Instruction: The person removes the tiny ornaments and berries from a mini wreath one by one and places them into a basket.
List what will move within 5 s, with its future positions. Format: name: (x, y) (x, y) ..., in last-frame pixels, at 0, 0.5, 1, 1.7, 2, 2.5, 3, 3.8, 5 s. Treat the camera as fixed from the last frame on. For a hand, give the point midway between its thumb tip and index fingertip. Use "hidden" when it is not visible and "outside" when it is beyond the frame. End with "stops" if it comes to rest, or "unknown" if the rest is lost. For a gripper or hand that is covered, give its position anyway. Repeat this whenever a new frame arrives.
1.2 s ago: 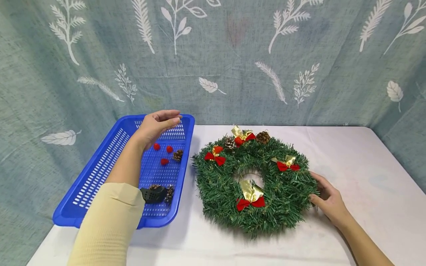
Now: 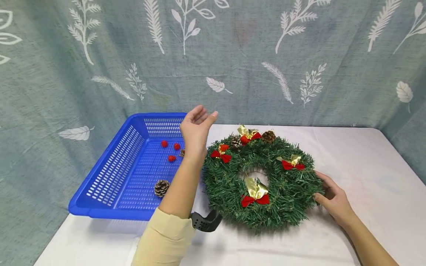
red berry ornament: (224, 148) (224, 148) (224, 148) (223, 148) (222, 147) (222, 148) (221, 146) (219, 143) (225, 137)
left hand: (201, 109) (210, 122) (216, 135) (218, 142) (219, 143) (218, 145) (212, 138) (213, 141) (221, 136)

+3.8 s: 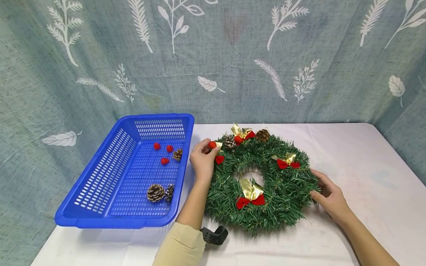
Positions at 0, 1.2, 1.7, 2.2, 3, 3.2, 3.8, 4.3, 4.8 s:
red berry ornament: (212, 145) (218, 139) (213, 147) (208, 159) (175, 166) (170, 162) (157, 144) (148, 127) (136, 116)
left hand: (206, 142) (214, 137) (209, 145) (203, 160) (171, 166) (167, 162) (154, 145) (145, 128) (133, 117)

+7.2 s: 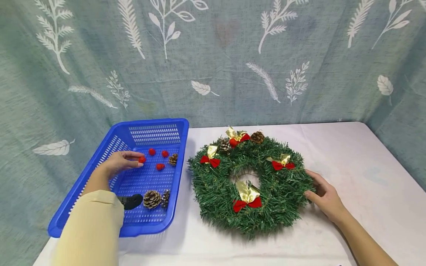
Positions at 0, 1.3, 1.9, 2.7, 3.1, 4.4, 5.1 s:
left hand: (137, 161) (140, 157) (144, 146) (153, 124) (166, 117) (217, 115) (215, 138)

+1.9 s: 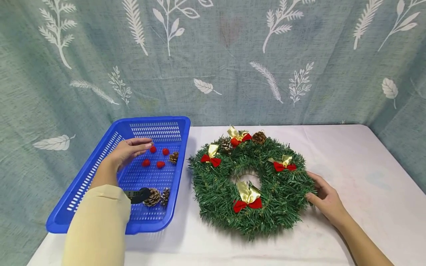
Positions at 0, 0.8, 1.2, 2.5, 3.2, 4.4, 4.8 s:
left hand: (144, 143) (154, 122) (167, 115) (219, 114) (216, 137) stops

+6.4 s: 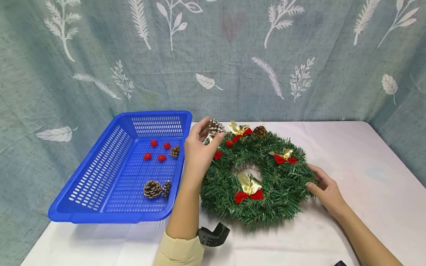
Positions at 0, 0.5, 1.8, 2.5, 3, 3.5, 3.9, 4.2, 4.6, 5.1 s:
white-tipped pine cone: (216, 129) (213, 135) (147, 154) (128, 166) (129, 174) (133, 184) (131, 193) stops
left hand: (208, 124) (206, 132) (139, 155) (120, 166) (121, 174) (127, 183) (124, 177) (123, 174) (118, 166) (117, 156)

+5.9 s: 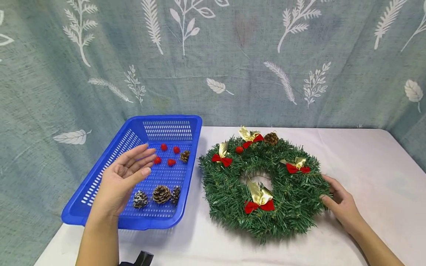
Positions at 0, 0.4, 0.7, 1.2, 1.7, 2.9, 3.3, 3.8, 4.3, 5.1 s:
left hand: (142, 156) (147, 158) (156, 158) (167, 155) (189, 153) (230, 147) stops

